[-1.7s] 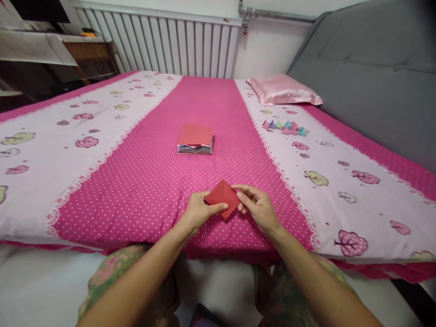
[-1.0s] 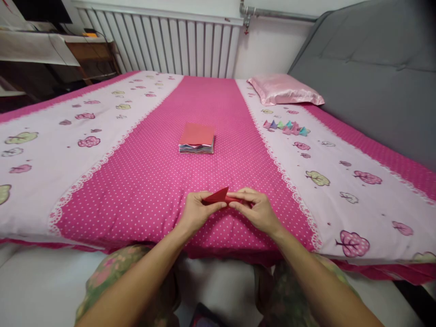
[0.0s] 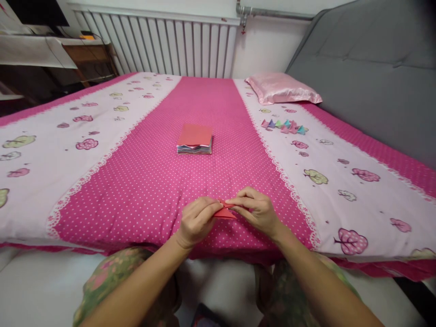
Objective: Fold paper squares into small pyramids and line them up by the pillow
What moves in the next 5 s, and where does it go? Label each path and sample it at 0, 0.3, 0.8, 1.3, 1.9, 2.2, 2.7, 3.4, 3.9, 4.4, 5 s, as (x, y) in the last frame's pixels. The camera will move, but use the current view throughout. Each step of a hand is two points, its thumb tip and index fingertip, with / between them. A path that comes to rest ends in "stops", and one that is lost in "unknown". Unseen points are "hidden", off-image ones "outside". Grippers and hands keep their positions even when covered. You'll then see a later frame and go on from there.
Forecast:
folded red paper square: (224, 211) (224, 210) (221, 207) (222, 211) (220, 212) (212, 204) (211, 204) (211, 204) (222, 210) (234, 204) (231, 209)
left hand: (220, 211)/(226, 207) (221, 211)/(228, 206) (219, 208)/(223, 207) (220, 211)/(226, 209) (226, 213)/(229, 210) (225, 206)/(225, 207) (225, 206)/(224, 205) (225, 207)/(223, 209) (222, 214)/(224, 212) (227, 224)/(237, 210) (231, 208)/(231, 204)
right hand: (233, 207)/(225, 202) (233, 206)/(226, 200) (234, 203)/(233, 200) (234, 206)/(232, 203) (234, 206)/(233, 207) (231, 208)/(230, 198) (232, 204)/(233, 202) (234, 202)/(233, 203) (233, 199)/(231, 192) (237, 196)/(237, 199) (234, 202)/(230, 183)

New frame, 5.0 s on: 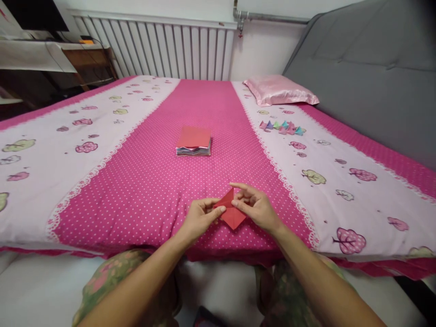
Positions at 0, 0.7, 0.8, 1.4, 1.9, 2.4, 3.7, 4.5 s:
folded red paper square: (230, 210) (220, 219) (220, 219) (222, 220) (221, 217) (222, 216) (222, 213) (226, 209)
left hand: (230, 209)/(230, 205) (225, 211)/(216, 201) (224, 210)/(217, 201) (224, 210)/(222, 202) (220, 207)/(221, 205) (222, 206)/(218, 206) (223, 203)/(214, 204) (223, 202)/(222, 196)
right hand: (233, 203)/(229, 184) (229, 215)/(224, 203) (229, 214)/(224, 202) (231, 212)/(228, 207) (229, 212)/(225, 201) (231, 210)/(231, 204) (238, 197)/(239, 196) (230, 201)/(231, 203)

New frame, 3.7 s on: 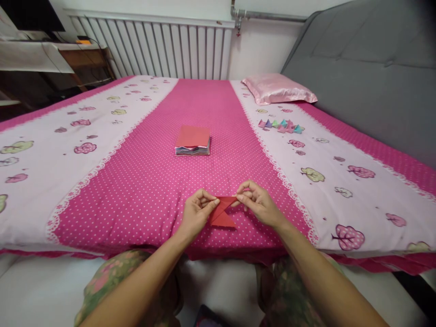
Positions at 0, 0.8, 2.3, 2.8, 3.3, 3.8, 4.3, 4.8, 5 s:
folded red paper square: (221, 212) (226, 208) (226, 198) (224, 195) (220, 195) (217, 199) (216, 198) (216, 194) (214, 194)
left hand: (223, 202)/(213, 203) (223, 201)/(221, 195) (220, 198)/(220, 197) (227, 203)/(226, 200) (226, 204)/(226, 200) (225, 204)/(226, 200) (226, 204)/(226, 199) (223, 198)/(220, 198) (222, 198)/(218, 198)
right hand: (237, 195)/(238, 194) (230, 199)/(231, 202) (228, 202)/(226, 190) (233, 199)/(238, 190) (229, 202)/(226, 190) (228, 203)/(223, 193) (229, 203)/(222, 206) (230, 200)/(231, 192) (231, 198)/(231, 195)

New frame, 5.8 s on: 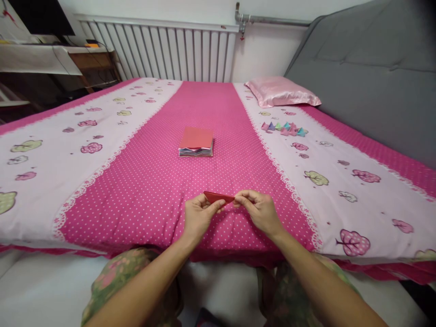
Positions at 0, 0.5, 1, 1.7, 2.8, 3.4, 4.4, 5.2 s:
folded red paper square: (217, 197) (218, 199) (218, 198) (220, 202) (228, 198) (225, 191) (233, 204) (234, 209)
left hand: (226, 201)/(223, 199) (227, 202)/(225, 200) (228, 202)/(225, 202) (231, 205)/(229, 204) (231, 205)/(227, 212) (223, 195)/(223, 199) (228, 199)/(229, 208) (239, 211)/(234, 194)
right hand: (238, 197)/(235, 201) (235, 200)/(232, 198) (236, 199)/(232, 200) (233, 202)/(231, 204) (235, 198)/(234, 198) (231, 204)/(230, 203) (235, 202)/(231, 198) (236, 204)/(226, 200)

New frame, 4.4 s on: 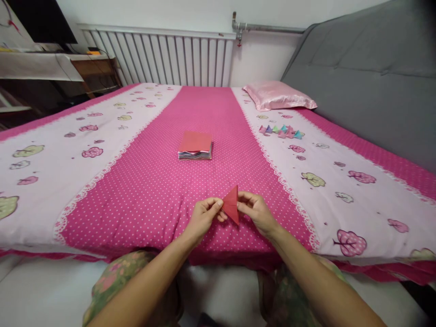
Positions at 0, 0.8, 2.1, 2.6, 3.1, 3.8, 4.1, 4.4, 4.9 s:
left hand: (227, 201)/(228, 210) (237, 213)/(232, 196) (239, 217)/(236, 211) (242, 216)/(235, 222) (228, 213)/(230, 215) (229, 211)/(230, 204) (228, 212)/(230, 204) (226, 212)/(230, 205) (235, 216)/(233, 206)
right hand: (233, 204)/(229, 200) (234, 206)/(225, 202) (232, 201)/(231, 205) (232, 196)/(233, 202) (226, 201)/(226, 199) (237, 208)/(232, 205) (238, 209)/(235, 210) (243, 212)/(242, 217) (236, 212)/(234, 211)

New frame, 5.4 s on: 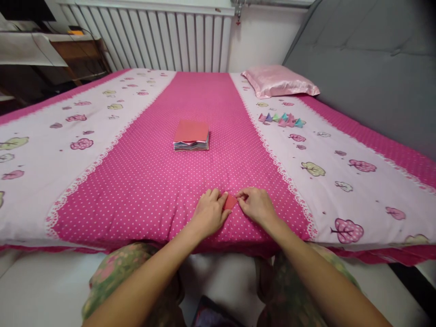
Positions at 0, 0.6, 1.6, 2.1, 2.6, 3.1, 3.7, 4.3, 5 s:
folded red paper square: (230, 202) (223, 202) (226, 199) (256, 130) (240, 138) (240, 141) (241, 149) (238, 140) (236, 151)
left hand: (231, 209)/(228, 194) (224, 205)/(229, 199) (225, 199)/(222, 202) (256, 131)/(254, 131) (241, 140)/(240, 139) (239, 140)/(241, 139) (239, 153)/(243, 150) (236, 144)/(238, 137) (231, 154)/(234, 152)
right hand: (240, 198)/(236, 198) (226, 204)/(224, 203) (224, 200)/(227, 199) (254, 135)/(253, 132) (242, 139)/(240, 138) (245, 139)/(243, 139) (242, 141)/(246, 142) (241, 144)/(238, 136) (241, 154)/(239, 153)

